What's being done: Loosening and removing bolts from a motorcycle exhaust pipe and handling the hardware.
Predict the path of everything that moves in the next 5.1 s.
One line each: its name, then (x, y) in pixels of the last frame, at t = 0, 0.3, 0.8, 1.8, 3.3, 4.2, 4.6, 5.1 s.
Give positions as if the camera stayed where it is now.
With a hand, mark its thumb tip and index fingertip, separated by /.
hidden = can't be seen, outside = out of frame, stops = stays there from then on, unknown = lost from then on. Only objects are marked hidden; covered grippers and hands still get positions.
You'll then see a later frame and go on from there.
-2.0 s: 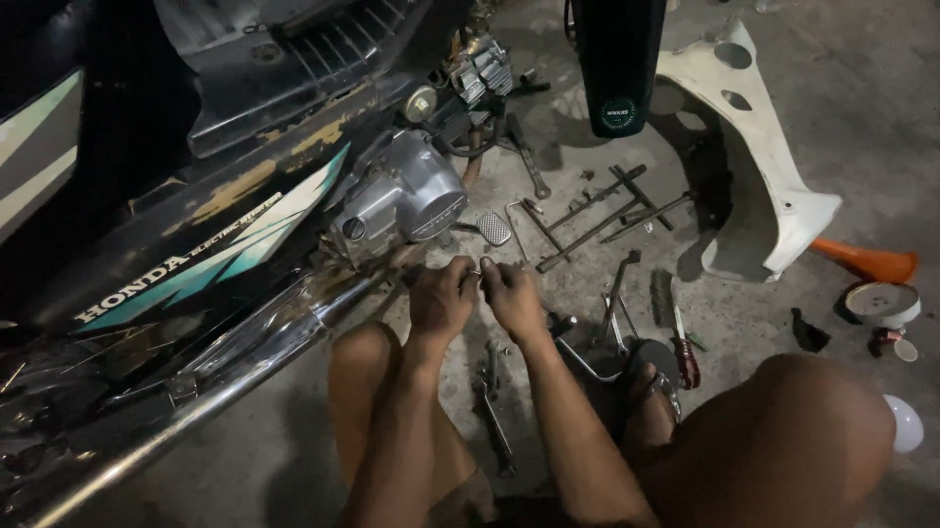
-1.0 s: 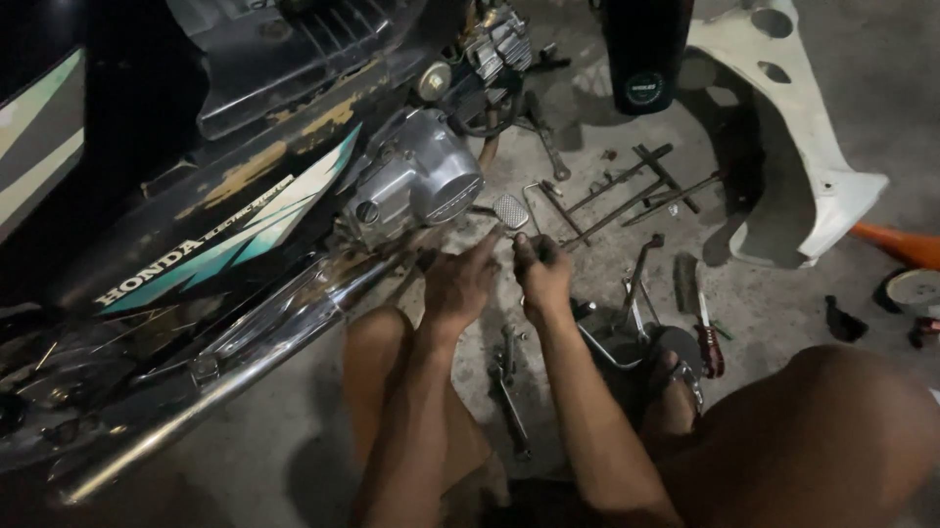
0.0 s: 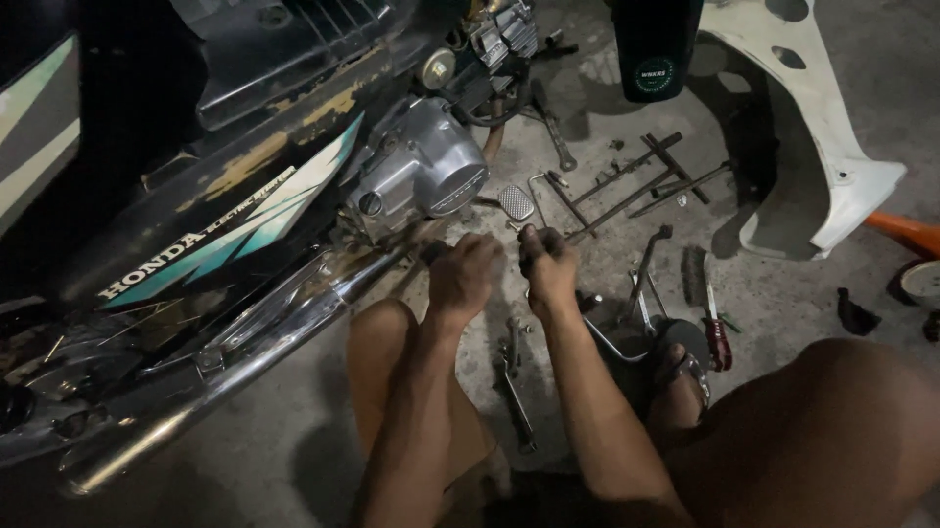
small metal bolt: (523, 230) (507, 237) (498, 250) (495, 245) (490, 241) (493, 244) stops
left hand: (482, 266)/(499, 249) (475, 243)/(483, 238) (484, 241)/(484, 245) (488, 242)/(485, 243) (481, 244)/(486, 233) (485, 246)/(483, 245) stops
right hand: (532, 226)/(524, 242) (517, 230)/(512, 248) (505, 239)/(501, 253) (516, 230)/(504, 249) (497, 248)/(498, 241) (499, 253)/(500, 235) (522, 243)/(499, 238) (503, 249)/(502, 239)

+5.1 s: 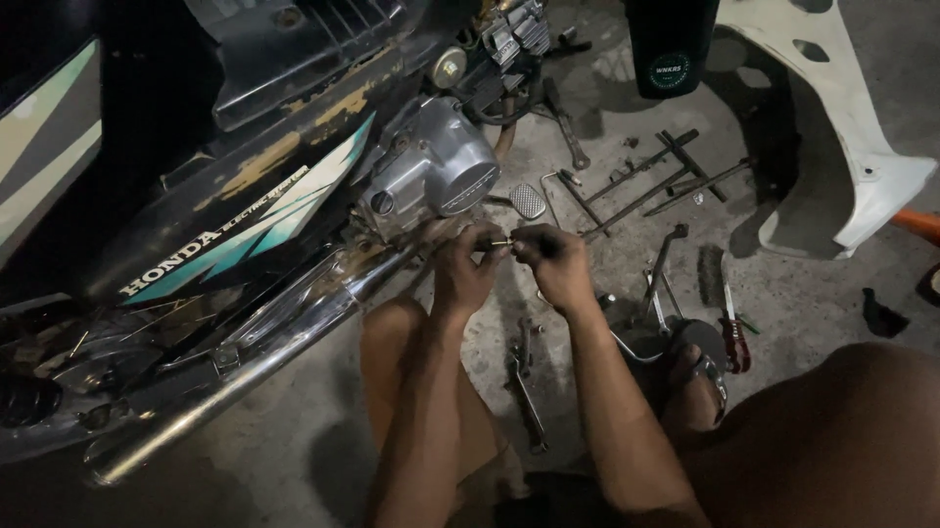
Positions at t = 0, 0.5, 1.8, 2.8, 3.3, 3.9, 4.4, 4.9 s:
left hand: (505, 245)/(498, 237) (505, 249)/(499, 233) (506, 242)/(504, 232) (524, 224)/(510, 195) (517, 233)/(506, 217) (513, 227)/(505, 213) stops
right hand: (518, 244)/(518, 234) (514, 245)/(515, 237) (512, 247)/(516, 236) (543, 118)/(540, 121) (526, 87)/(523, 84) (527, 84)/(532, 87) (522, 77)/(526, 80) (528, 79)/(527, 81)

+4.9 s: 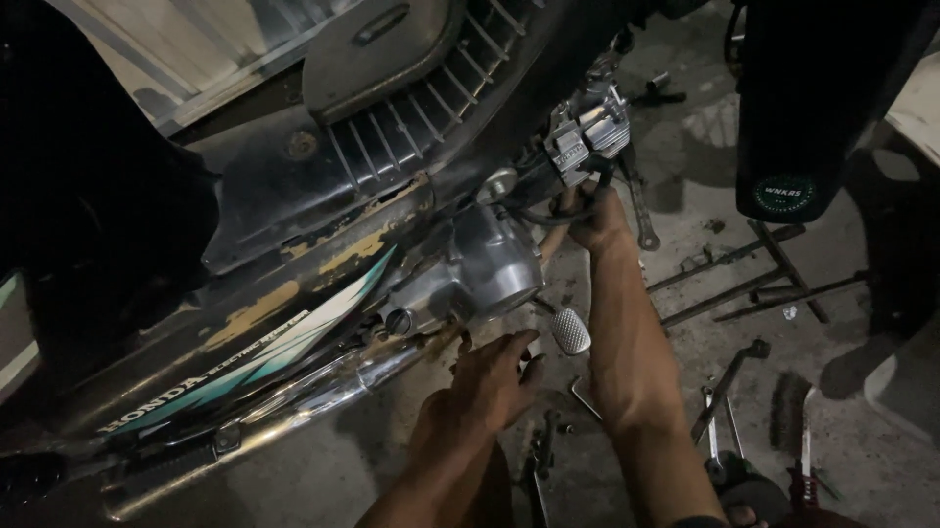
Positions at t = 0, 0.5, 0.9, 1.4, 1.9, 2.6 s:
right hand: (580, 182)/(579, 186) (562, 193)/(570, 195) (560, 195)/(571, 201) (566, 189)/(577, 199) (572, 189)/(584, 202) (584, 180)/(577, 188)

